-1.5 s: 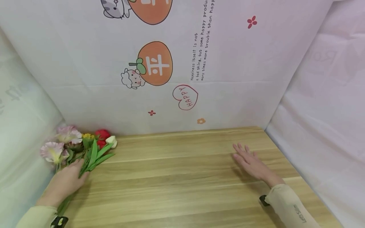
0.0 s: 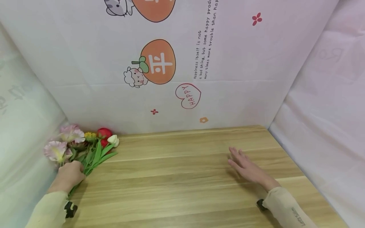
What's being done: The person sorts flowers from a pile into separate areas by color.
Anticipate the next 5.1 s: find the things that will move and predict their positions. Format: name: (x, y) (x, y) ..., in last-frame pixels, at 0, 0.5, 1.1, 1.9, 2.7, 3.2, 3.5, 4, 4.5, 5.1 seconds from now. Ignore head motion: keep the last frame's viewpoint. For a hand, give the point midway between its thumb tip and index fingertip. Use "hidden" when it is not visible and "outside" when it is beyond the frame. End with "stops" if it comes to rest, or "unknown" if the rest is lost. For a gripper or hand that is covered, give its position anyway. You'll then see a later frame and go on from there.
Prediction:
red rose with long stem: (103, 136) (102, 136) (96, 140) (122, 133) (162, 129) (170, 127) (177, 127) (196, 126) (219, 125) (247, 130)
left hand: (83, 175) (82, 173) (96, 163) (129, 153) (170, 146) (178, 147) (178, 145) (163, 151) (138, 158) (112, 170)
right hand: (233, 154) (229, 153) (219, 154) (202, 162) (176, 168) (177, 172) (185, 171) (206, 167) (231, 162) (259, 167)

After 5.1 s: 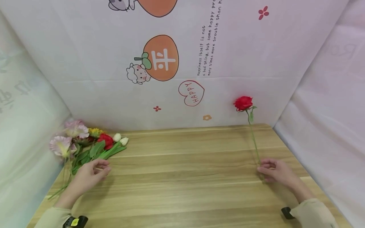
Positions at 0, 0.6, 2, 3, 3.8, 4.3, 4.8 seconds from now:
red rose with long stem: (252, 129) (261, 142) (262, 146) stops
left hand: (115, 166) (105, 171) (94, 172) (89, 172) (87, 172) (86, 167) (91, 163)
right hand: (263, 167) (274, 169) (266, 162) (263, 164) stops

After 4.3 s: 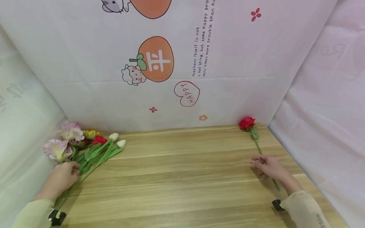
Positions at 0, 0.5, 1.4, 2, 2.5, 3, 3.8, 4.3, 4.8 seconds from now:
white tulip: (96, 152) (97, 146) (109, 141) (126, 135) (142, 132) (168, 135) (178, 137) (179, 138) (181, 139)
left hand: (82, 169) (87, 165) (108, 159) (129, 154) (147, 150) (173, 153) (187, 149) stops
right hand: (255, 162) (257, 162) (248, 163) (239, 161) (226, 158) (202, 165) (186, 171) (188, 168) (190, 166)

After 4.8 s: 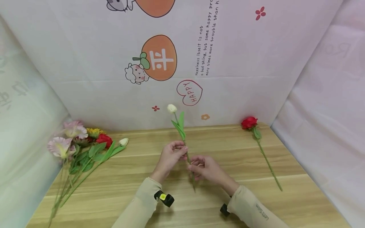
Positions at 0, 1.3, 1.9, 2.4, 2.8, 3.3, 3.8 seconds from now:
white tulip: (184, 138) (222, 142) (231, 146) (235, 147) stops
left hand: (190, 146) (167, 151) (137, 151) (110, 157) (96, 162) (81, 168) (73, 173)
right hand: (192, 165) (229, 164) (239, 165) (244, 167) stops

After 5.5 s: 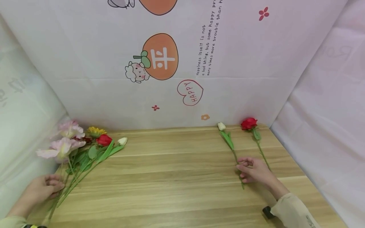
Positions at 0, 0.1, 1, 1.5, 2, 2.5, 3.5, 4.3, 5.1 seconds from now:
pink ruffled flower: hidden hidden (59, 149) (68, 140) (85, 133) (109, 128) (162, 126) (177, 125) (183, 128)
right hand: (240, 164) (240, 164) (239, 164) (239, 163) (236, 163) (227, 163) (193, 168) (182, 170) (189, 167)

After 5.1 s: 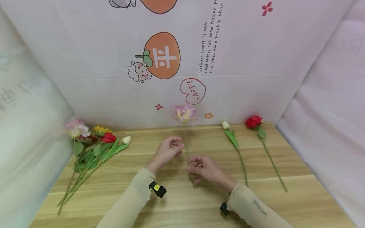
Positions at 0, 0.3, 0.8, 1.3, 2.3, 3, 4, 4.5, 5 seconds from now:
pink ruffled flower: (185, 127) (192, 126) (198, 127) (199, 131) (199, 135) stops
left hand: (186, 143) (181, 147) (162, 154) (139, 154) (111, 156) (99, 158) (84, 166) (79, 172) (81, 174)
right hand: (191, 166) (197, 164) (205, 163) (207, 164) (209, 164) (210, 164) (209, 167) stops

